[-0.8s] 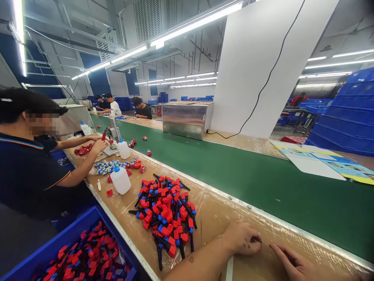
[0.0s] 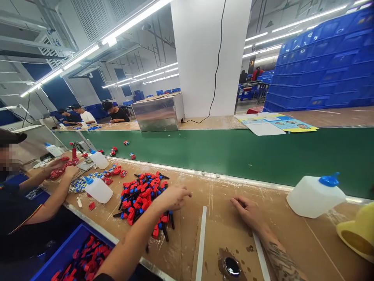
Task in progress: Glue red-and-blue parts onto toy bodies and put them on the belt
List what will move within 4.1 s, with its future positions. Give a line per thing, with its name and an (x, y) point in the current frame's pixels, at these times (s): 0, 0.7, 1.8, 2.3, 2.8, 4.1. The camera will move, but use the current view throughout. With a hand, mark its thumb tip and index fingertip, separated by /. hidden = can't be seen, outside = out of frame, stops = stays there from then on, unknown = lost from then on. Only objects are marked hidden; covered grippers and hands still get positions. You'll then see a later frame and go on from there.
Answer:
red-and-blue part with black rod: hidden (186, 207) hidden hidden (211, 193) (231, 229)
red toy robot body: (133, 157) (133, 157) (133, 157) (149, 159) (229, 203) (237, 244)
left hand: (183, 201)/(193, 200) (184, 215)/(186, 208) unknown
right hand: (232, 199)/(231, 204) (233, 199)/(231, 203) (149, 163)/(150, 160) (140, 159)/(140, 157) (207, 206)/(201, 187) (271, 274)/(270, 246)

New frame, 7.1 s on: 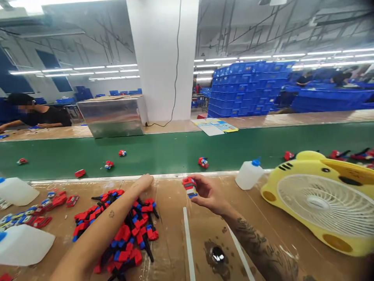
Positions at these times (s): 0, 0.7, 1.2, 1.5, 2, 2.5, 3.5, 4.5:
red-and-blue part with black rod: hidden (198, 207) (230, 269) (223, 267) (225, 230) (216, 196) hidden hidden
red toy robot body: (189, 187) (233, 231) (238, 247) (235, 250) (215, 244) (201, 216) (249, 161) (249, 161)
red toy robot body: (109, 165) (109, 165) (109, 165) (109, 165) (109, 165) (109, 165) (109, 165) (278, 220)
left hand: (163, 185)/(162, 181) (198, 213)/(195, 213) (219, 265)/(240, 278) (213, 262)/(232, 275) (225, 240)/(226, 224) unknown
right hand: (192, 200)/(189, 178) (262, 242)/(254, 218) (290, 273)/(267, 238) (286, 271)/(266, 239) (252, 263)/(243, 232) (227, 215)/(224, 198) (146, 164)/(145, 157) (271, 226)/(251, 207)

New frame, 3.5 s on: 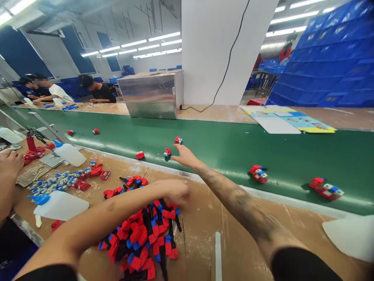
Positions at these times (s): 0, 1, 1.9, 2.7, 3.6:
red-and-blue part with black rod: hidden (213, 235) outside outside hidden
red toy robot body: (168, 154) hidden outside outside (240, 178)
red toy robot body: (178, 140) (178, 140) (178, 140) (178, 140) (215, 146)

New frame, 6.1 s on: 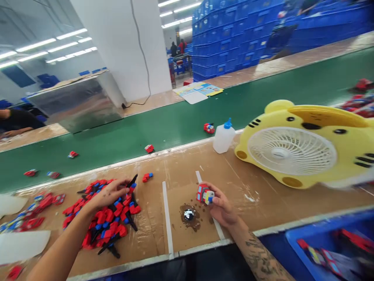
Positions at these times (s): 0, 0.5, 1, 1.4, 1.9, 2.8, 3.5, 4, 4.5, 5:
red-and-blue part with black rod: (130, 187) (157, 207) (184, 227) (188, 225) (186, 196) (162, 133) hidden hidden hidden hidden
red toy robot body: (205, 194) (208, 200) (218, 200) (220, 203) (210, 194) (164, 139) (184, 138) stops
red-and-blue part with black rod: hidden hidden hidden hidden hidden hidden hidden (145, 202) (149, 202) (154, 212)
red toy robot body: (150, 148) (150, 148) (150, 148) (150, 148) (150, 148) (174, 143) (217, 180) (206, 198) (205, 202) (211, 203)
left hand: (131, 189)/(135, 185) (151, 211)/(159, 206) (175, 227)/(190, 226) (178, 223)/(195, 227) (192, 205)/(189, 190) (166, 137)/(163, 134) (151, 168)/(149, 165) (146, 212)/(152, 210) (148, 206)/(152, 201) (148, 217)/(157, 211)
right hand: (212, 199)/(203, 185) (206, 216)/(204, 192) (213, 212)/(214, 192) (218, 212)/(216, 193) (213, 205)/(209, 186) (174, 145)/(169, 139) (213, 177)/(213, 172) (204, 203)/(201, 188) (210, 205)/(203, 194) (214, 211)/(208, 191)

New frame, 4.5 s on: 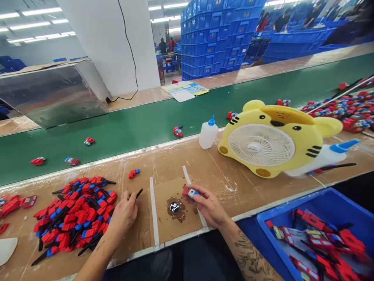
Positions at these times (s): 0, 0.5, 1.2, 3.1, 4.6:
red-and-blue part with black rod: (134, 198) (140, 208) (172, 209) hidden hidden
red toy robot body: (190, 194) (194, 195) (190, 200) (209, 123) (209, 123)
red toy robot body: (72, 161) (72, 161) (72, 161) hidden (194, 192)
left hand: (134, 202)/(138, 197) (134, 213)/(143, 207) (165, 213)/(177, 207) (104, 182)/(107, 177) (143, 204)/(150, 198)
right hand: (194, 195)/(188, 187) (198, 201)/(192, 183) (193, 206)/(193, 188) (94, 157)/(95, 153) (197, 198)/(196, 185)

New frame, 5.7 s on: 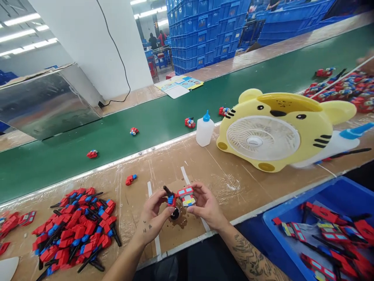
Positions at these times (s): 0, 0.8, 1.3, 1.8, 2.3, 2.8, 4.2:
red toy robot body: (186, 197) hidden hidden (178, 126) stops
red-and-blue part with black rod: hidden hidden hidden hidden (168, 223) (172, 221) (145, 149)
red toy robot body: (134, 131) (134, 131) (149, 133) (174, 156) (194, 185) (192, 191) (139, 167)
left hand: (171, 206)/(171, 192) (162, 125)/(160, 124) (138, 161)/(139, 154) unknown
right hand: (186, 210)/(190, 188) (146, 129)/(147, 123) (138, 135)/(138, 131) (158, 158)/(157, 153) (196, 192)/(189, 182) (198, 202)/(192, 185) (183, 165)/(186, 155)

